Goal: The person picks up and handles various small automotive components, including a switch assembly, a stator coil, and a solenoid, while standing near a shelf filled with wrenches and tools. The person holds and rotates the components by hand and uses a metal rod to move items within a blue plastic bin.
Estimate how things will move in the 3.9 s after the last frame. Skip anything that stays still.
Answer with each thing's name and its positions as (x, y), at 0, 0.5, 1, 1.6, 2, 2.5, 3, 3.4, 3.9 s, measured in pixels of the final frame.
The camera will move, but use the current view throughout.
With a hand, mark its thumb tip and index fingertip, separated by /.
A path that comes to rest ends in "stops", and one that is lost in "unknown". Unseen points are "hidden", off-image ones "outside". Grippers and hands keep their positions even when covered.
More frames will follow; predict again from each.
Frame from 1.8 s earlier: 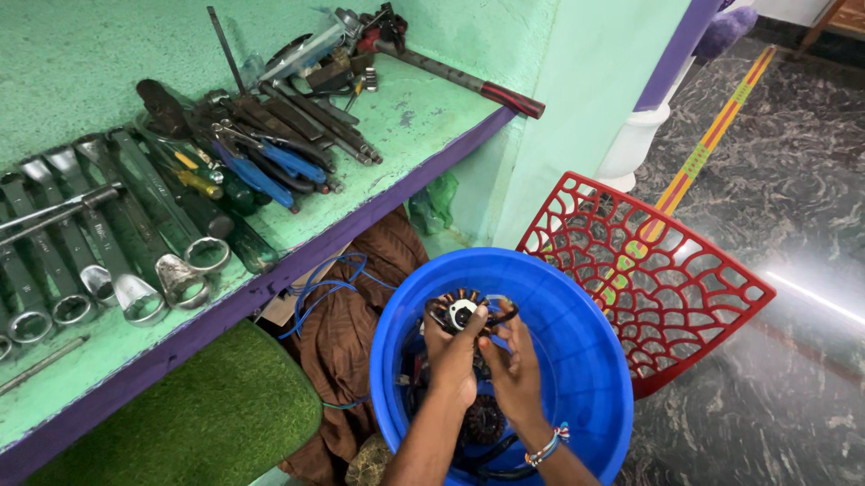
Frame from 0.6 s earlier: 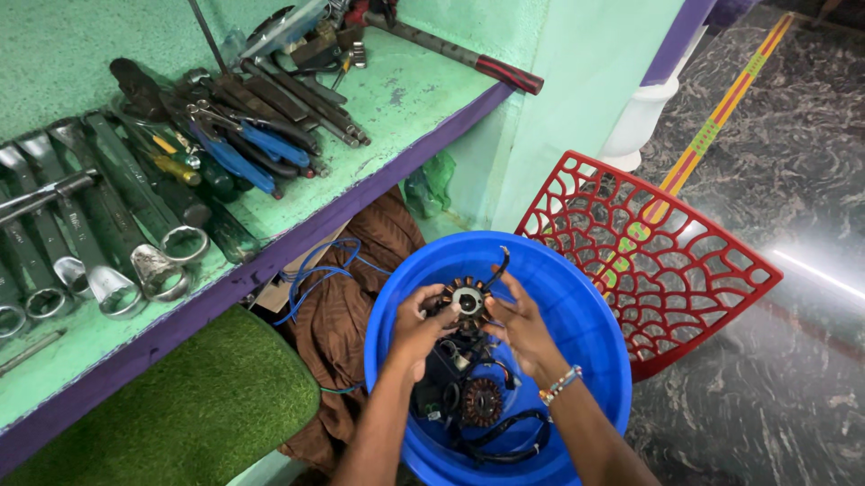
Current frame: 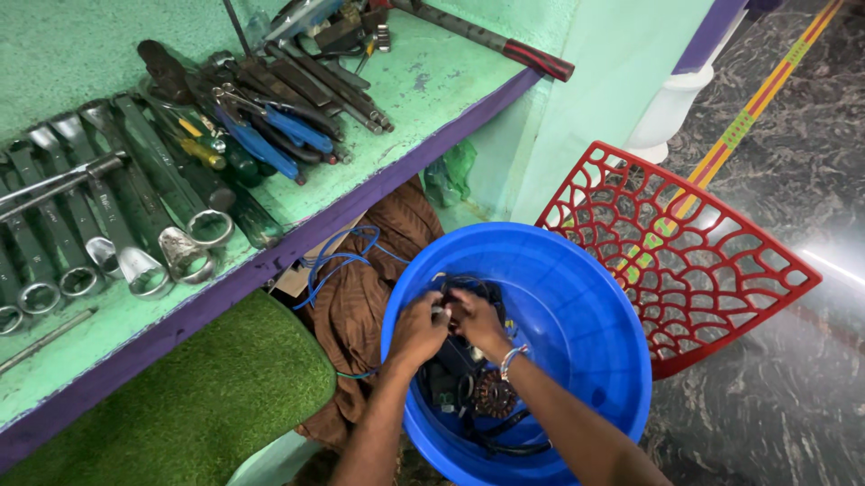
round stator coil with cable: (443, 312) (429, 320) (428, 324) stops
small shiny metal nut: (381, 38) (381, 38) (381, 38) (381, 38) (381, 38) (394, 37) (425, 103) (452, 160) (489, 238)
left hand: (445, 312)/(438, 297) (459, 351)/(444, 346) (456, 331)/(447, 317) (456, 153)/(455, 150) (393, 76)/(382, 46) (389, 67)/(383, 56) (389, 33)/(385, 35) (421, 83)/(412, 81) (484, 255)/(476, 236)
right hand: (450, 305)/(448, 292) (440, 312)/(442, 305) (457, 317)/(452, 302) (477, 172)/(474, 161) (395, 57)/(401, 17) (394, 54)/(395, 29) (406, 78)/(400, 51) (428, 121)/(423, 87) (485, 256)/(480, 226)

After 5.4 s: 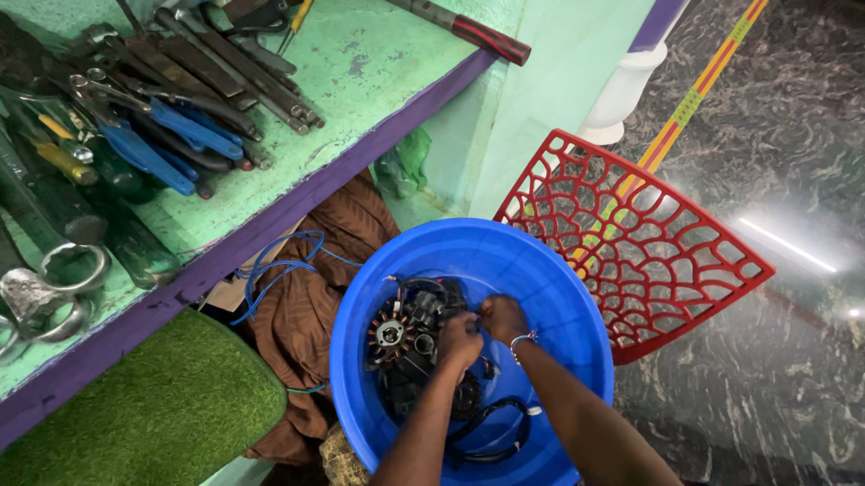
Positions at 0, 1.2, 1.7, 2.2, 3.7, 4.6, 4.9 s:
dark grey rectangular module: (253, 8) (253, 8) (253, 8) (253, 8) (355, 23) (367, 39) (406, 81)
left hand: (475, 335)/(474, 316) (432, 266)/(426, 261) (293, 14)/outside (325, 42)/outside (367, 79)/(317, 40) (379, 88)/outside (407, 128)/(371, 23)
right hand: (485, 318)/(486, 314) (446, 248)/(439, 239) (311, 60)/(289, 19) outside (367, 32)/outside (383, 39)/outside (420, 81)/(399, 22)

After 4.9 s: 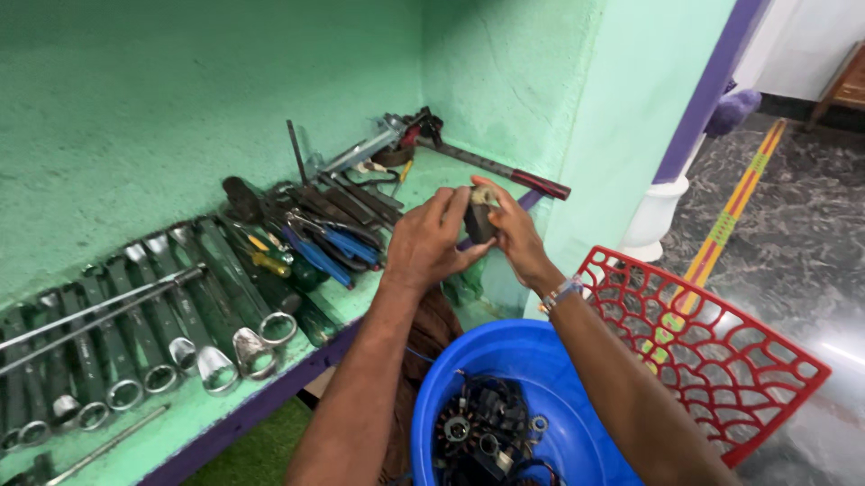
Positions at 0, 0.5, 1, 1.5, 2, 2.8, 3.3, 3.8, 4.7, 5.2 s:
dark grey rectangular module: (480, 216) (528, 357) (506, 376) (497, 374) (508, 367) (490, 386) (471, 385) (472, 384) (477, 379) (470, 383)
left hand: (486, 245)/(467, 187) (538, 385)/(512, 335) (516, 398)/(495, 357) (502, 392)/(481, 357) (491, 383)/(482, 360) (498, 398)/(482, 370) (470, 397)/(458, 371) (461, 400)/(453, 376) (478, 415)/(466, 379) (490, 417)/(475, 391)
right hand: (492, 216)/(477, 182) (533, 366)/(530, 349) (518, 387)/(515, 374) (506, 388)/(504, 372) (525, 362)/(503, 381) (501, 402)/(501, 368) (501, 384)/(495, 366) (494, 400)/(492, 378) stops

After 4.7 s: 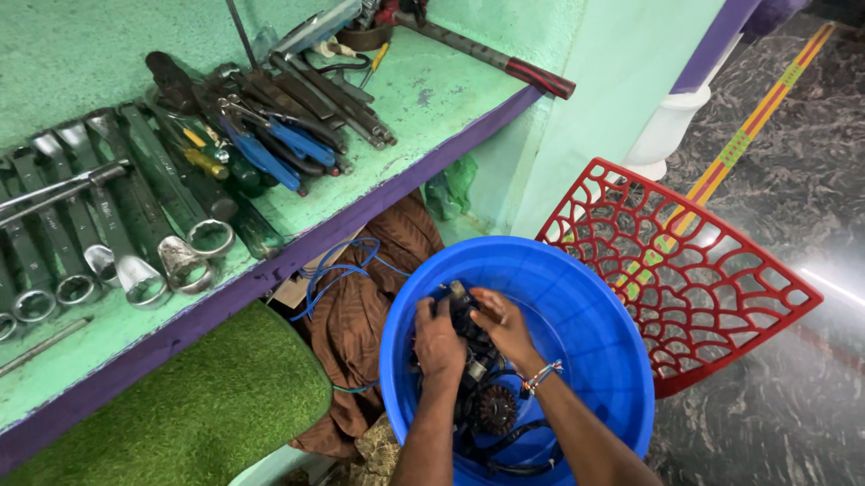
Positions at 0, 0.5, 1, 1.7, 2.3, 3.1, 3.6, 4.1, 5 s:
white ignition coil with black cable: (331, 49) (331, 49) (331, 49) (331, 49) (330, 49) (360, 62) (370, 11) (364, 3) (443, 253)
left hand: (456, 334)/(446, 299) (468, 337)/(455, 312) (463, 255)/(456, 249) (400, 127)/(376, 52) (398, 123)/(384, 67) (403, 120)/(401, 87) (403, 132)/(403, 103) (416, 135)/(408, 107) (445, 269)/(438, 238)
right hand: (472, 315)/(474, 294) (473, 319)/(473, 298) (473, 285)/(464, 274) (379, 58)/(372, 44) (349, 74)/(357, 72) outside/(415, 6) outside outside (560, 236)/(544, 240)

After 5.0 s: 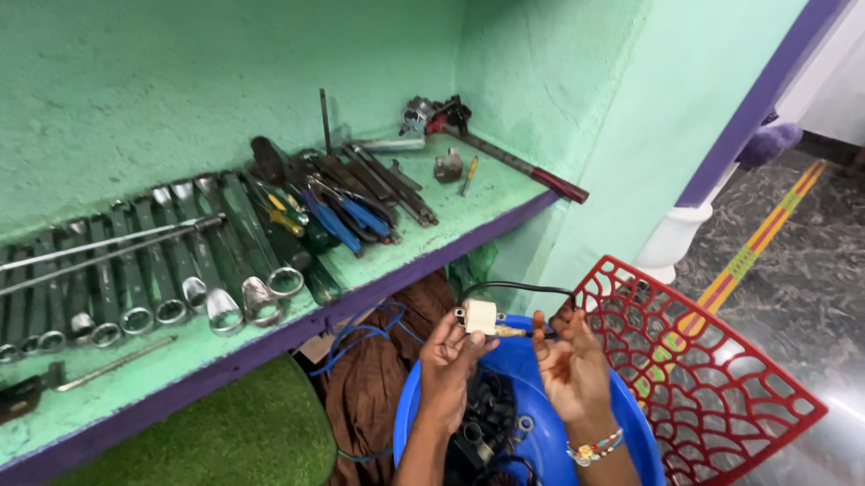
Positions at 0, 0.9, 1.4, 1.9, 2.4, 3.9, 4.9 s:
white ignition coil with black cable: (480, 317) (484, 354) (475, 367) (487, 376) (470, 395) (460, 410) (460, 410)
left hand: (480, 332)/(475, 305) (480, 366)/(465, 338) (467, 367)/(463, 345) (474, 374)/(463, 364) (454, 386)/(458, 369) (481, 265)/(490, 248) (454, 199)/(452, 195)
right hand: (582, 317)/(567, 319) (532, 352)/(528, 339) (515, 363)/(511, 345) (494, 378)/(489, 362) (478, 384)/(482, 355) (490, 285)/(487, 256) (468, 181)/(469, 181)

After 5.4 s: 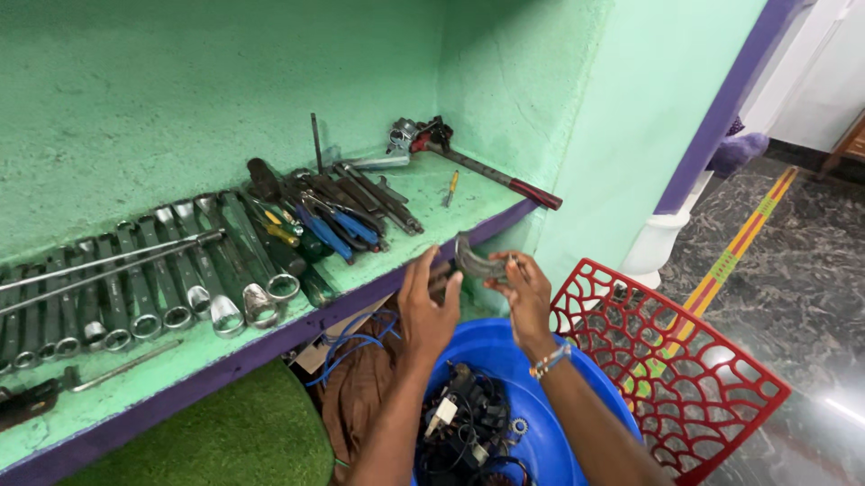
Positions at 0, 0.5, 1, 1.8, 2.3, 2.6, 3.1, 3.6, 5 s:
curved metal brake shoe: (477, 263) (492, 339) (481, 350) (478, 349) (455, 370) (451, 375) hidden hidden hidden
small yellow screwdriver: (453, 184) (453, 184) (453, 184) (453, 184) (453, 184) (453, 184) (453, 184) (453, 184) (404, 180)
left hand: (453, 272)/(435, 245) (473, 343)/(464, 317) (465, 356)/(454, 333) (467, 367)/(464, 354) (451, 393)/(449, 376) (453, 386)/(448, 369) (461, 390)/(459, 381) (475, 280)/(472, 277) (424, 191)/(414, 177)
right hand: (511, 262)/(499, 255) (520, 333)/(515, 314) (502, 350)/(504, 330) (499, 360)/(496, 340) (468, 382)/(459, 358) (465, 387)/(456, 364) (465, 390)/(455, 370) (480, 299)/(475, 269) (452, 146)/(428, 155)

